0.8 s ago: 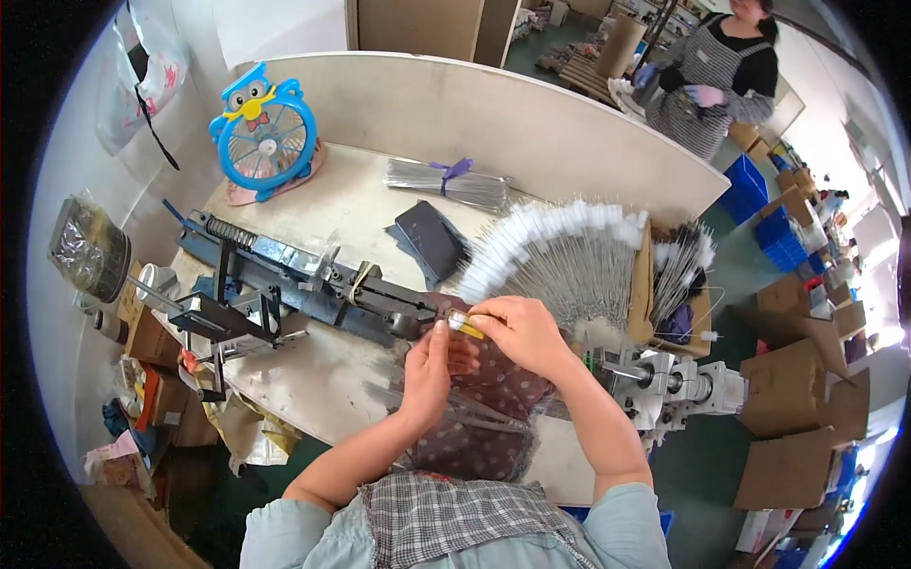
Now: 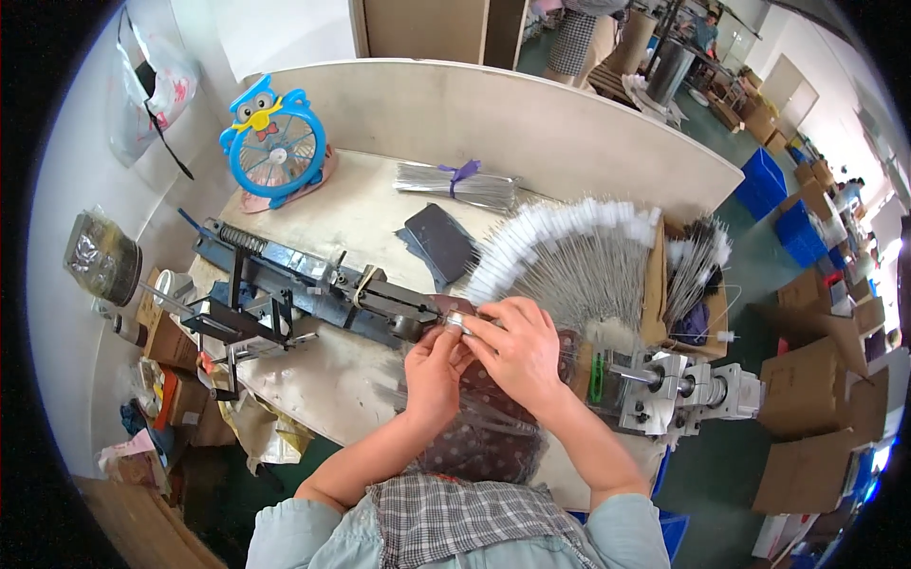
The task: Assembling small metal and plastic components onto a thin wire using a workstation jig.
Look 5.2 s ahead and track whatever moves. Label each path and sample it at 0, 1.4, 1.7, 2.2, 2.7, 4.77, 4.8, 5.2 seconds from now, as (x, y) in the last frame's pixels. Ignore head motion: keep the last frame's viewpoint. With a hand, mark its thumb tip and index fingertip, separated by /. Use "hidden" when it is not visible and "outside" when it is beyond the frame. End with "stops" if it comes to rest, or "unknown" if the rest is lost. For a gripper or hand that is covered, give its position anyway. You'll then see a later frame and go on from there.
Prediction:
yellow bristle clip: hidden (460, 317) (461, 315) (468, 339) stops
wire brush with white bristles: (458, 323) (472, 326) (473, 324) (466, 327) (464, 326) (516, 261) (516, 261) hidden
thin metal wire: hidden hidden hidden hidden (483, 409) (566, 346) (547, 347) (443, 321)
left hand: (454, 330)/(458, 326) (453, 330)/(460, 327) (457, 330)/(461, 325) (415, 326)/(457, 324) (291, 366)/(300, 360) (563, 342)/(563, 334) (562, 351)/(562, 341) (396, 366)/(404, 369)
right hand: (475, 340)/(473, 322) (478, 342)/(481, 319) (483, 342)/(485, 320) (507, 354)/(509, 344) (533, 424)/(533, 416) (597, 352)/(597, 345) (595, 358)/(595, 353) (458, 329)/(459, 325)

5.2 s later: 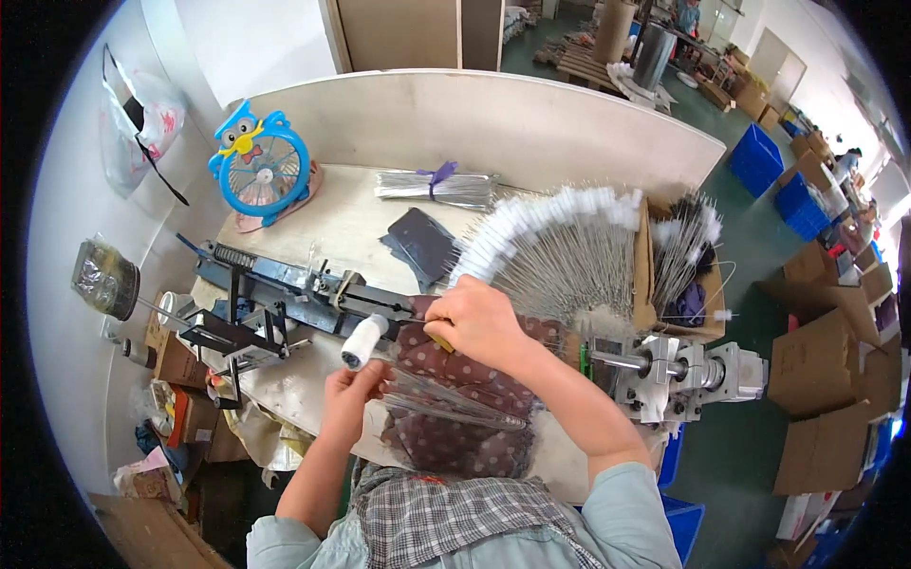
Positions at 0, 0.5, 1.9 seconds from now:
white jig lever handle: (364, 340) (429, 364) (408, 362)
thin metal wire: (419, 320) (518, 329) (474, 331)
left hand: (379, 368)/(388, 370) (427, 360)/(412, 369) (349, 369)/(354, 373)
right hand: (433, 327)/(435, 323) (429, 322)/(430, 318) (479, 358)/(476, 341)

